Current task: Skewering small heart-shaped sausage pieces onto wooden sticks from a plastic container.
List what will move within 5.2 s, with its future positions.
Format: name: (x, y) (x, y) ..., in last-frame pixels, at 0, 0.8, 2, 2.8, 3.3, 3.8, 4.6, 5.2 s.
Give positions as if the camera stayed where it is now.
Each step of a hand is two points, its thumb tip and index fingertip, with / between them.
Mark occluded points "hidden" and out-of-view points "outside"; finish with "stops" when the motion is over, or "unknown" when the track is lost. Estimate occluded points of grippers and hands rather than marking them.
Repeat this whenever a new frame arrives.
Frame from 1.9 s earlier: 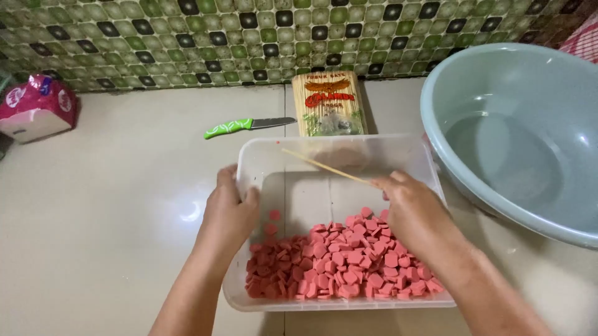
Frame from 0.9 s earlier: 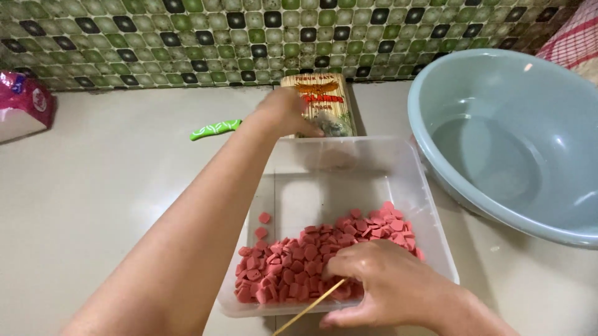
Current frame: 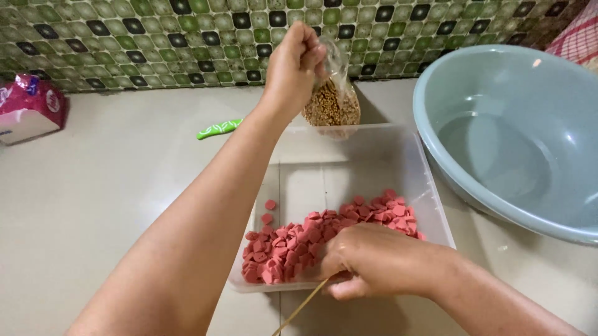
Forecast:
clear plastic container: (338, 207) (337, 185) (337, 194) (339, 197) (333, 193) stops
plastic bag of wooden skewers: (331, 99) (317, 66) (339, 89) (333, 94) (335, 98) (331, 97) stops
light blue plastic basin: (519, 142) (519, 142) (519, 142) (519, 142) (519, 142) (521, 155) (528, 194) (528, 184)
wooden skewer: (303, 306) (294, 292) (278, 287) (283, 280) (368, 203) (389, 166) (375, 168) (385, 172)
left hand: (314, 54)/(316, 55) (277, 10)/outside (326, 34)/(335, 45) (314, 70)/(346, 58) (341, 77)/(347, 76) (339, 73)/(350, 74) (343, 75)/(352, 73) (306, 80)/(320, 48)
right hand: (335, 294)/(339, 288) (335, 274)/(301, 277) (332, 268)/(319, 281) (322, 270)/(306, 283) (386, 201)/(382, 189) (413, 174)/(439, 179) (405, 184)/(429, 191) (402, 193)/(434, 193)

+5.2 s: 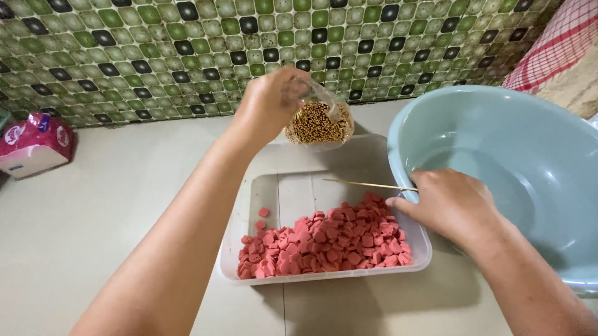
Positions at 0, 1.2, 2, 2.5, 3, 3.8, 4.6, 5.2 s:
wooden skewer: (374, 185) (344, 73) (385, 65) (343, 104) (321, 147) (326, 135) (330, 128) (317, 127)
left hand: (297, 107)/(307, 79) (279, 90)/(294, 101) (281, 84)/(295, 104) (284, 82)/(292, 95) (279, 82)/(288, 93) (289, 83)/(296, 92) (293, 93)/(293, 98) (277, 76)/(283, 96)
right hand: (390, 203)/(420, 202) (340, 119)/(347, 111) (364, 110)/(359, 119) (345, 145)/(328, 146) (336, 188)/(317, 188) (324, 128)/(307, 133) (351, 118)/(348, 125) (359, 86)/(351, 91)

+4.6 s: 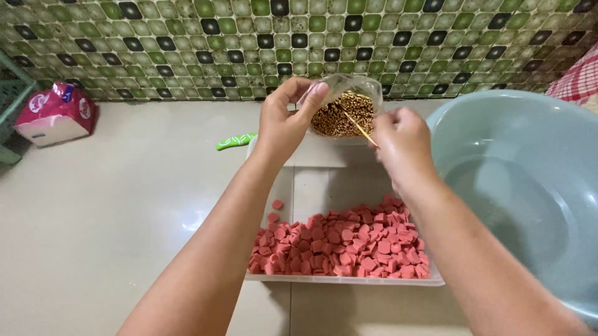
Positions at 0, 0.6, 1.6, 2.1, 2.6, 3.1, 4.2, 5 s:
wooden skewer: (358, 127) (343, 125) (343, 125) (339, 126) (341, 140) (348, 196) (351, 198) (350, 202)
left hand: (322, 86)/(320, 91) (305, 66)/(309, 88) (311, 108)/(308, 111) (303, 136)/(290, 97) (324, 220)/(323, 206) (315, 209)/(323, 213) (301, 174)/(301, 167) (299, 181)/(291, 155)
right hand: (381, 118)/(375, 125) (391, 83)/(382, 88) (384, 112)/(373, 117) (346, 128)/(355, 122) (331, 124)/(345, 113) (344, 197)/(330, 181) (382, 218)/(358, 195) (382, 220)/(356, 199)

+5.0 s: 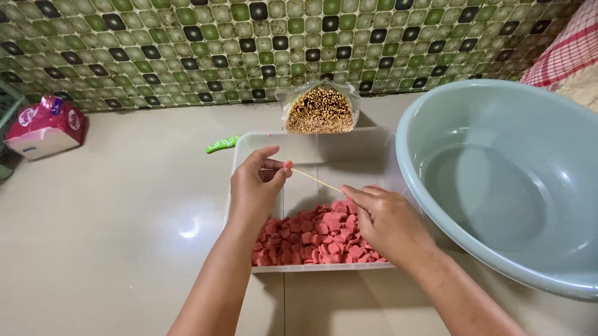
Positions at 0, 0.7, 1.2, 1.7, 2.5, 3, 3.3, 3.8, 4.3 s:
wooden skewer: (325, 184) (327, 181) (327, 189) (319, 162) (308, 162) stops
pink sausage piece: (288, 165) (292, 161) hidden hidden hidden hidden hidden (266, 161) (266, 161)
left hand: (284, 173)/(275, 150) (281, 178)/(290, 162) (302, 188)/(303, 189) (270, 164)/(276, 169) (333, 152)/(319, 153) (320, 121)/(314, 124) (322, 114)/(320, 110) (323, 113)/(329, 112) (323, 114)/(330, 114)
right hand: (364, 206)/(339, 187) (367, 202)/(340, 186) (367, 196)/(339, 191) (347, 206)/(335, 202) (346, 209)/(339, 206) (348, 212)/(346, 212) (347, 212)/(347, 213) (345, 210)/(346, 212) (340, 207)/(339, 208)

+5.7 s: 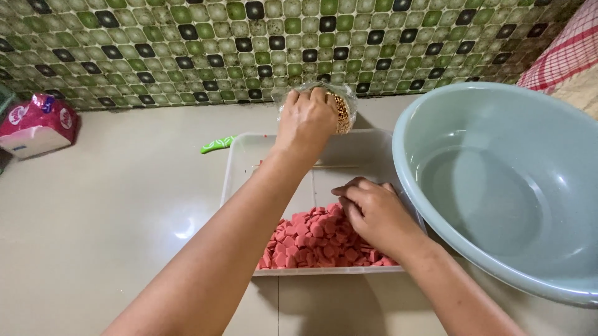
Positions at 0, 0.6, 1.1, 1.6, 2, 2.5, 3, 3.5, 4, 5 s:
wooden skewer: hidden (334, 135) (355, 160) (338, 177) (349, 175) (344, 162) (325, 168) (320, 175) stops
pink sausage piece: hidden hidden hidden hidden hidden (325, 187) (291, 153) (290, 153) (292, 158) (295, 162)
left hand: (320, 110)/(324, 107) (359, 161)/(362, 163) (361, 218)/(359, 207) (343, 238)/(339, 219) (335, 236)/(341, 230) (331, 194)/(332, 190) (293, 153)/(292, 153) (289, 156)/(289, 156) (288, 164)/(291, 159) (286, 174)/(296, 159)
right hand: (342, 201)/(337, 200) (383, 132)/(363, 142) (348, 140)/(337, 137) (342, 176)/(333, 172) (352, 181)/(343, 176) (357, 188)/(340, 159) (346, 190)/(329, 168) (344, 198)/(326, 180) stops

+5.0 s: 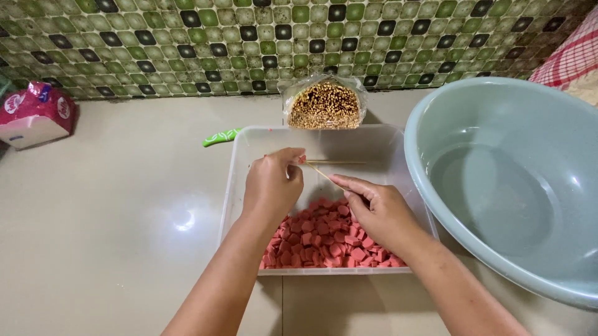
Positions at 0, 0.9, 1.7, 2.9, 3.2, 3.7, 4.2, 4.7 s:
wooden skewer: (334, 182) (321, 162) (324, 168) stops
pink sausage piece: (302, 159) hidden (270, 169) hidden hidden hidden hidden hidden
left hand: (292, 172)/(302, 155) (272, 170)/(276, 173) (323, 183)/(326, 187) (318, 115)/(331, 111) (317, 115)/(330, 107) (325, 112)/(329, 110) (321, 110)/(322, 106) (324, 112)/(330, 109)
right hand: (351, 199)/(331, 179) (345, 205)/(334, 197) (346, 215)/(344, 214) (364, 191)/(358, 190) (362, 192)/(354, 191) (359, 193)/(353, 194) stops

